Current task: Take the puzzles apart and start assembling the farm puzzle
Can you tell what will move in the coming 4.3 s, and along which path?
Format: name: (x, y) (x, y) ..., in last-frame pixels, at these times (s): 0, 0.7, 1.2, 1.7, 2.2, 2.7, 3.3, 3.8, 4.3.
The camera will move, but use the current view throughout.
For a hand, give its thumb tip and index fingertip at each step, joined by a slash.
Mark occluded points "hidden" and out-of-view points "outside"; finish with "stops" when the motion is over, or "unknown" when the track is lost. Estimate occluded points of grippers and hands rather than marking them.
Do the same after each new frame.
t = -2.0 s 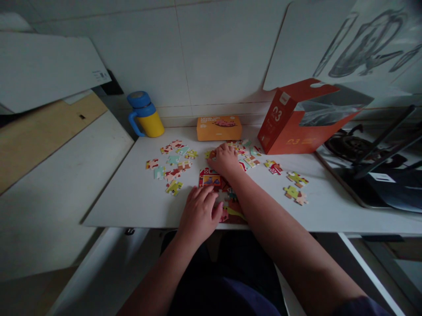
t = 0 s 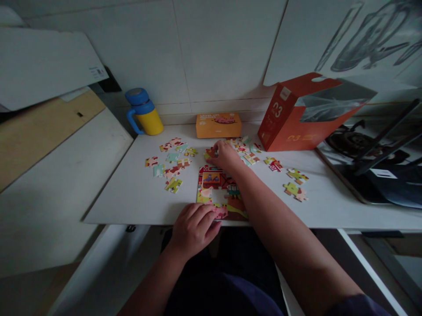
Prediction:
green and brown puzzle piece: (210, 154) (213, 193) (213, 199) stops
left hand: (217, 222)/(219, 214) (223, 228)/(220, 212) (223, 227)/(220, 213) (223, 226)/(219, 213) (222, 225)/(218, 214) (222, 226)/(219, 212) (223, 225)/(219, 211) (212, 222)/(212, 213) (210, 221)/(211, 209)
right hand: (209, 159)/(213, 151) (218, 190)/(215, 182) (221, 195)/(218, 187) (218, 197)/(215, 185) (219, 197)/(219, 186) (231, 190)/(227, 185) (237, 210)/(233, 205) (225, 213)/(220, 211) (257, 188)/(253, 187)

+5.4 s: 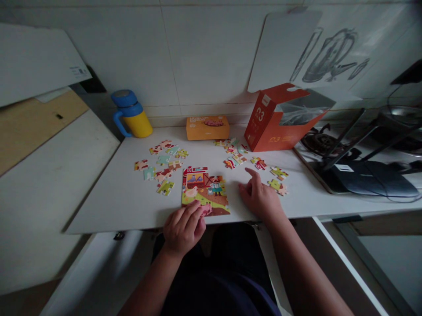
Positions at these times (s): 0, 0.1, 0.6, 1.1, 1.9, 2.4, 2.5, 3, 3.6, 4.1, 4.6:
red and orange barn roof puzzle piece: (229, 163) (229, 163) (229, 163) (229, 163) (229, 163) (228, 164) (226, 163) (202, 163) stops
right hand: (242, 186)/(244, 174) (242, 186)/(241, 181) (241, 186)/(239, 185) (241, 186)/(238, 184) (234, 174)/(240, 168) (225, 168)/(232, 160) (223, 166)/(228, 158) (201, 161)/(202, 157) (198, 165)/(200, 160) (218, 157)/(220, 154) (254, 166)/(257, 158)

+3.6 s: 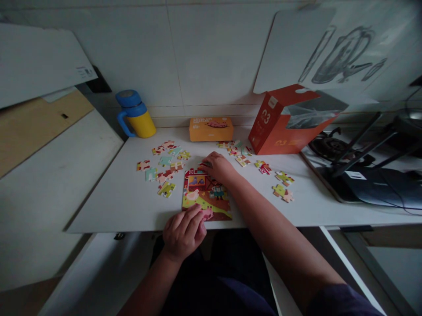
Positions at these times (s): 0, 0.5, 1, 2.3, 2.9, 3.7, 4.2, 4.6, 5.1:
red and yellow-green puzzle piece: (263, 167) (263, 167) (260, 166) (215, 170) (216, 171) stops
pale multicolored puzzle piece: (243, 161) (243, 161) (243, 161) hidden hidden hidden hidden (235, 160) (233, 166)
right hand: (201, 167)/(202, 162) (221, 160)/(223, 156) (258, 170)/(262, 162) (218, 171)/(214, 167) (215, 176)/(214, 170) (214, 176)/(214, 171) (224, 162)/(225, 159) (234, 159)/(242, 155) (240, 160)/(250, 156)

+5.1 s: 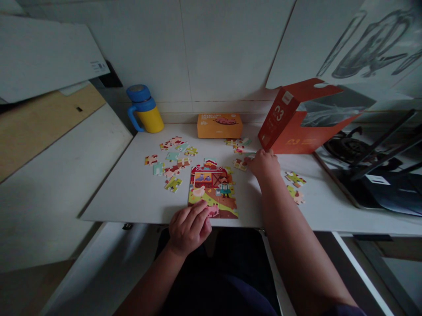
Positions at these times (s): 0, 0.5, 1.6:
mint and red puzzle piece: (256, 153) (256, 154) (197, 157)
right hand: (247, 158)/(258, 155) (245, 162)/(257, 154) (202, 158)/(196, 154)

